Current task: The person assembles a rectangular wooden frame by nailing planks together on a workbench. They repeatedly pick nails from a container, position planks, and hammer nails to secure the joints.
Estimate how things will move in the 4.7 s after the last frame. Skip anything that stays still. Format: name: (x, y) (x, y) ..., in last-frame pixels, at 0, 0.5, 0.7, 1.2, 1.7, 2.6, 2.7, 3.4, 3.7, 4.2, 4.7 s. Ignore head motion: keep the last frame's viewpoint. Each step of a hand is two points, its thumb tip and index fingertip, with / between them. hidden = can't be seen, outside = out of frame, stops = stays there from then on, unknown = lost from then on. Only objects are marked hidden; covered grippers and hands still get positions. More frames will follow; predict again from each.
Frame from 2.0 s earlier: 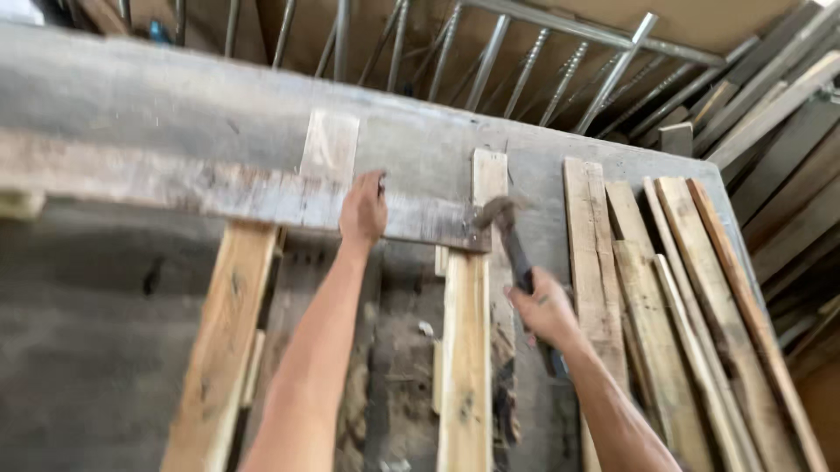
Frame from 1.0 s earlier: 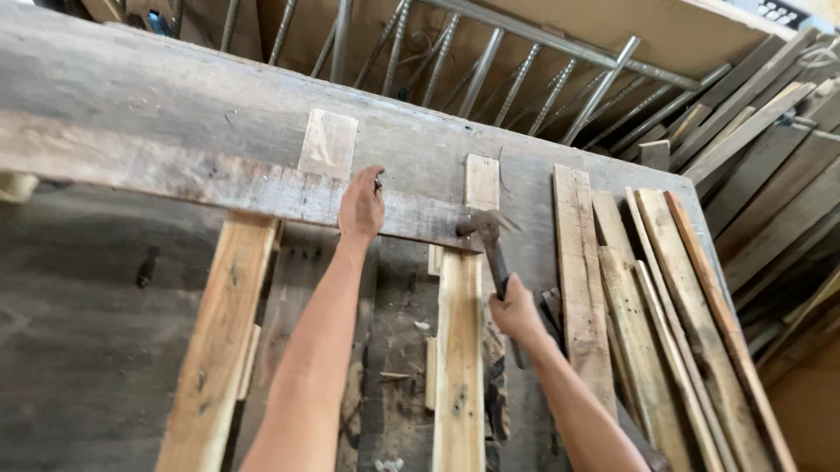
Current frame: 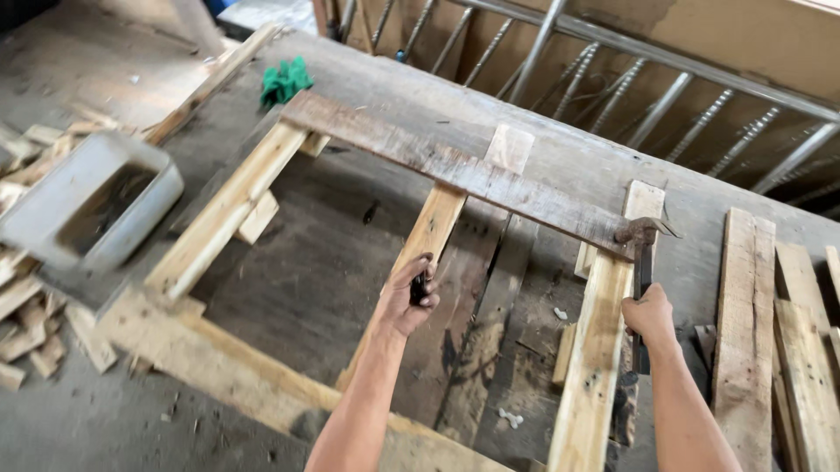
claw hammer: (643, 269) (595, 317) (552, 329) (570, 216) (527, 175) (663, 189) (523, 191) (502, 225) (646, 152) (542, 179) (493, 220)
handful of nails: (419, 286) (419, 191) (464, 174) (465, 184) (460, 184) (454, 316) (453, 313) (446, 303) (445, 302) (437, 291) (439, 287)
left hand: (424, 263)/(428, 257) (436, 188)/(437, 191) (477, 174)/(474, 172) (479, 182)/(474, 180) (468, 189)/(469, 182) (456, 317)/(462, 302) (456, 318)/(460, 300) (451, 299)/(451, 287) (447, 305)/(451, 289) (441, 289)/(444, 276) (445, 283)/(446, 275)
right hand: (630, 300)/(640, 300) (574, 324)/(568, 333) (533, 340)/(530, 347) (518, 239)/(535, 236) (500, 201)/(515, 205) (568, 163)/(560, 173) (501, 200)/(503, 213) (479, 234)/(499, 231) (596, 152)/(596, 159) (520, 205)/(532, 209) (477, 244)/(496, 249)

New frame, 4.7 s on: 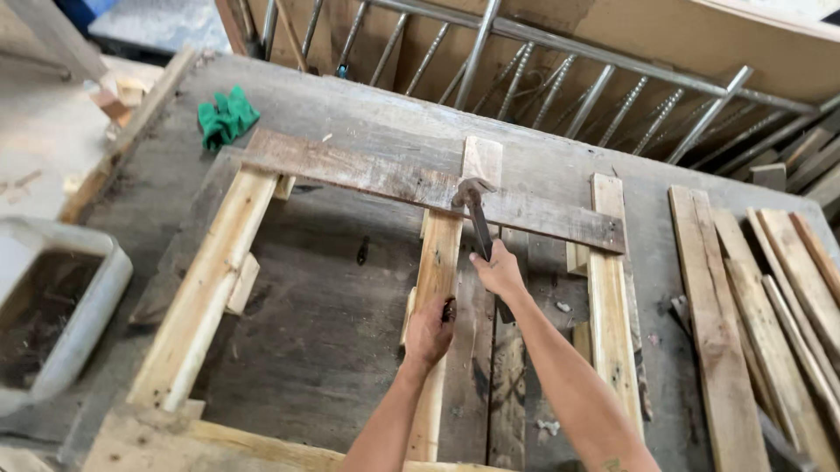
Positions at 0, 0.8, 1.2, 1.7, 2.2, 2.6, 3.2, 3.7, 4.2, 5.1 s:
claw hammer: (480, 232) (475, 238) (477, 238) (495, 242) (506, 249) (511, 284) (362, 351) (200, 452) outside (258, 464)
handful of nails: (448, 311) (382, 357) (369, 361) (297, 372) (208, 285) (59, 380) (134, 418) (169, 413) (153, 446) (164, 452)
left hand: (453, 306)/(452, 298) (375, 331)/(383, 330) (367, 333)/(373, 330) (308, 349)/(318, 343) (217, 273)/(225, 267) (94, 367)/(100, 364) (155, 410)/(156, 401) (185, 411)/(192, 402) (167, 428)/(168, 406) (163, 434)/(180, 409)
right hand: (470, 258)/(487, 259) (462, 258)/(480, 256) (465, 260)/(481, 259) (478, 261)/(489, 267) (486, 270)/(500, 273) (489, 263)/(496, 273) (346, 385)/(349, 371) outside/(219, 471) outside outside

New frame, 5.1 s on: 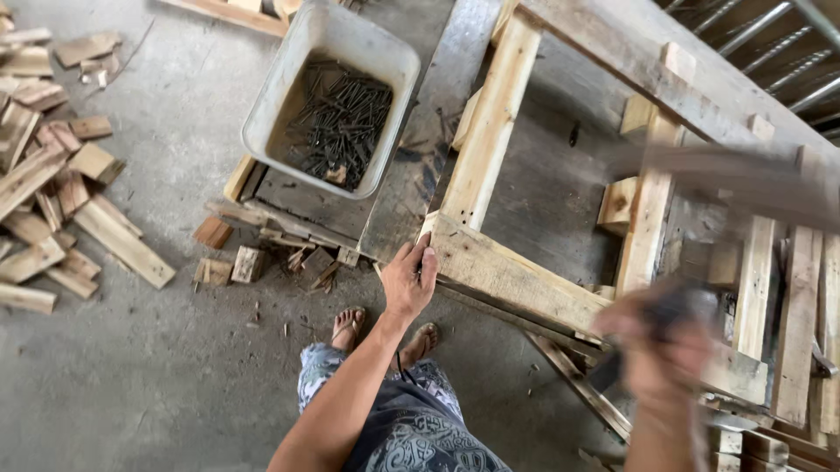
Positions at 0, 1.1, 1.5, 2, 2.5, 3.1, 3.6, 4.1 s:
claw hammer: (689, 269) (684, 357) (639, 283) (528, 281) (516, 283) (510, 298) (498, 315) (488, 316)
handful of nails: (420, 264) (420, 269) (422, 264) (420, 260) (421, 257) (417, 254) (376, 276) (435, 232)
left hand: (428, 248)/(426, 232) (430, 247)/(428, 232) (430, 249)/(428, 232) (433, 246)/(428, 227) (433, 244)/(430, 228) (431, 245)/(427, 229) (387, 248)/(392, 245) (454, 234)/(450, 227)
right hand: (630, 327)/(632, 306) (735, 388)/(726, 381) (589, 331)/(591, 327) (506, 315)/(516, 320) (491, 309)/(498, 314) (489, 318)/(496, 327) (469, 332)/(477, 340) (461, 332)/(465, 339)

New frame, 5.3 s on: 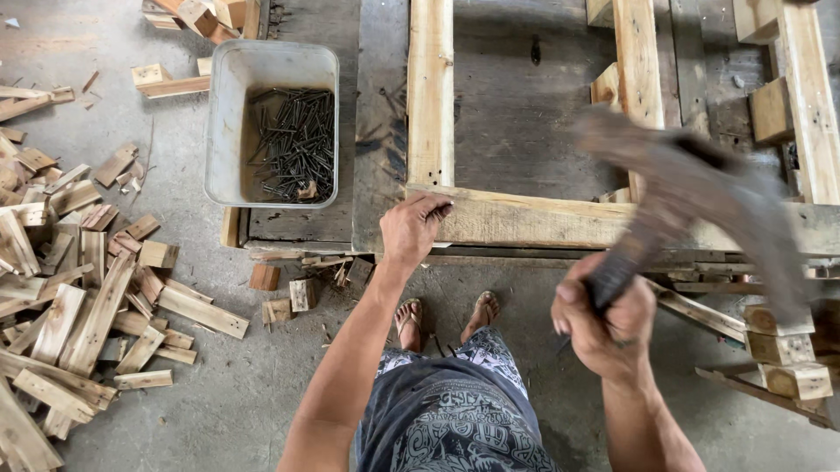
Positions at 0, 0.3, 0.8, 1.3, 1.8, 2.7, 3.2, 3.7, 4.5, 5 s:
claw hammer: (637, 243) (502, 255) (560, 240) (712, 311) (730, 310) (708, 263) (668, 226) (480, 282) (619, 374) (682, 335)
handful of nails: (434, 214) (433, 211) (405, 168) (410, 167) (410, 168) (411, 169) (409, 164) (390, 174) (557, 235) (560, 229)
left hand: (446, 207)/(445, 203) (447, 203)/(443, 202) (424, 164)/(424, 178) (418, 156)/(412, 163) (417, 158)/(418, 172) (420, 154)/(424, 179) (420, 150)/(421, 164) (406, 158)/(410, 167) (579, 233)/(577, 227) (564, 212)/(563, 200)
right hand: (564, 286)/(571, 288) (488, 284)/(496, 277) (511, 269)/(518, 271) (588, 280)/(589, 277) (616, 276)/(614, 265) (781, 297)/(780, 295) (569, 263)/(575, 267) (468, 312)/(476, 303) (599, 384)/(603, 393) (660, 350)/(665, 357)

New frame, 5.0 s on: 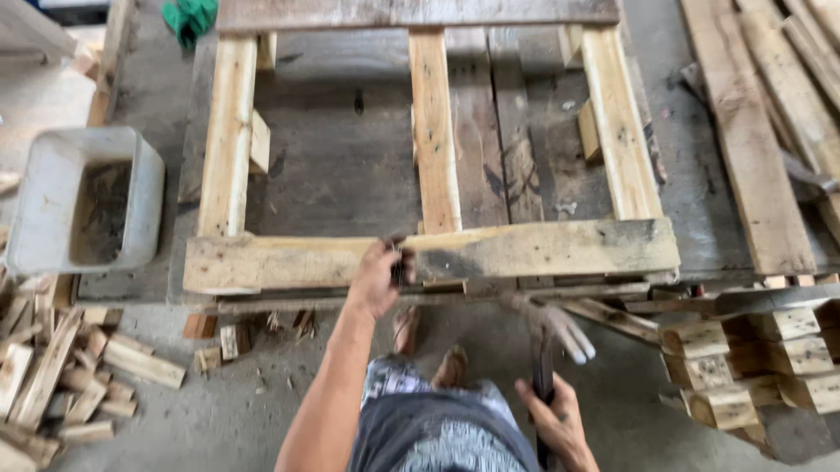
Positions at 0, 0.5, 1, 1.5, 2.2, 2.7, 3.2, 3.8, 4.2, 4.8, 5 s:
claw hammer: (542, 367) (536, 323) (542, 326) (543, 315) (516, 287) (513, 291) (510, 298) (518, 304) (509, 299) (521, 295) (551, 267)
handful of nails: (398, 266) (403, 247) (402, 267) (437, 244) (441, 253) (396, 229) (394, 225) (394, 230) (395, 232) (401, 233) (391, 223)
left hand: (397, 249)/(402, 238) (396, 226)/(398, 222) (409, 271)/(404, 266) (445, 250)/(445, 244) (455, 253)/(453, 248) (399, 219)/(400, 207) (396, 216)/(394, 203) (393, 213)/(393, 203) (395, 218)/(396, 208) (399, 219)/(401, 209) (391, 210)/(397, 203)
right hand: (519, 385)/(527, 393) (511, 339)/(519, 346) (514, 347)/(524, 353) (536, 335)/(531, 338) (508, 308)/(524, 310) (501, 309)/(518, 302) (502, 315)/(507, 297) (504, 331)/(513, 328) (488, 310)/(499, 310) (500, 320)/(511, 325) (537, 297)/(544, 303)

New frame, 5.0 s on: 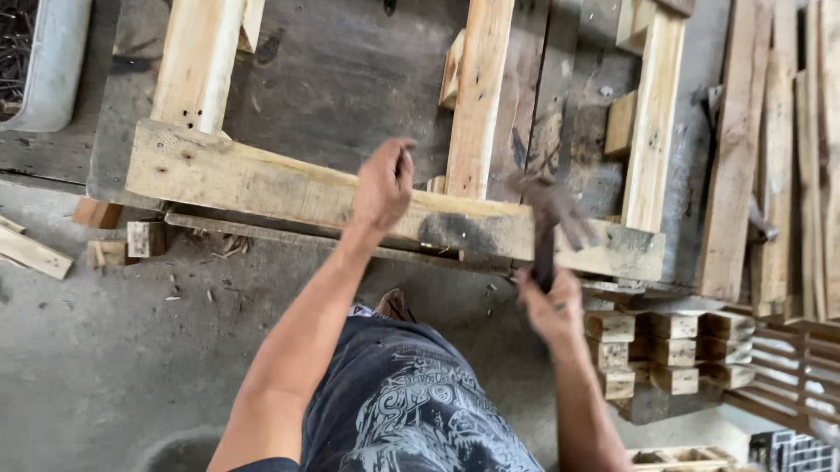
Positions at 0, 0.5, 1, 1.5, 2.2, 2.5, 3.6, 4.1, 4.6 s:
claw hammer: (545, 252) (555, 189) (554, 202) (555, 214) (553, 212) (561, 219) (692, 229) (691, 244) (691, 244)
handful of nails: (400, 164) hidden hidden hidden (414, 302) (439, 309) (520, 273) hidden hidden
wooden pallet frame: (480, 79) (478, 59) (479, 71) (471, 94) (466, 75) (469, 86) (471, 66) stops
left hand: (406, 150)/(412, 143) (313, 148)/(312, 139) (315, 161)/(311, 151) (294, 158)/(277, 187) (412, 272)/(425, 280) (451, 285)/(461, 299) (532, 237)/(529, 258) unknown
right hand: (523, 276)/(527, 284) (551, 210)/(568, 209) (548, 222)/(568, 214) (528, 227)/(548, 224) (520, 218)/(537, 211) (519, 232)/(537, 222) (629, 241)/(647, 230) (687, 253)/(722, 257) (686, 281)/(728, 272)

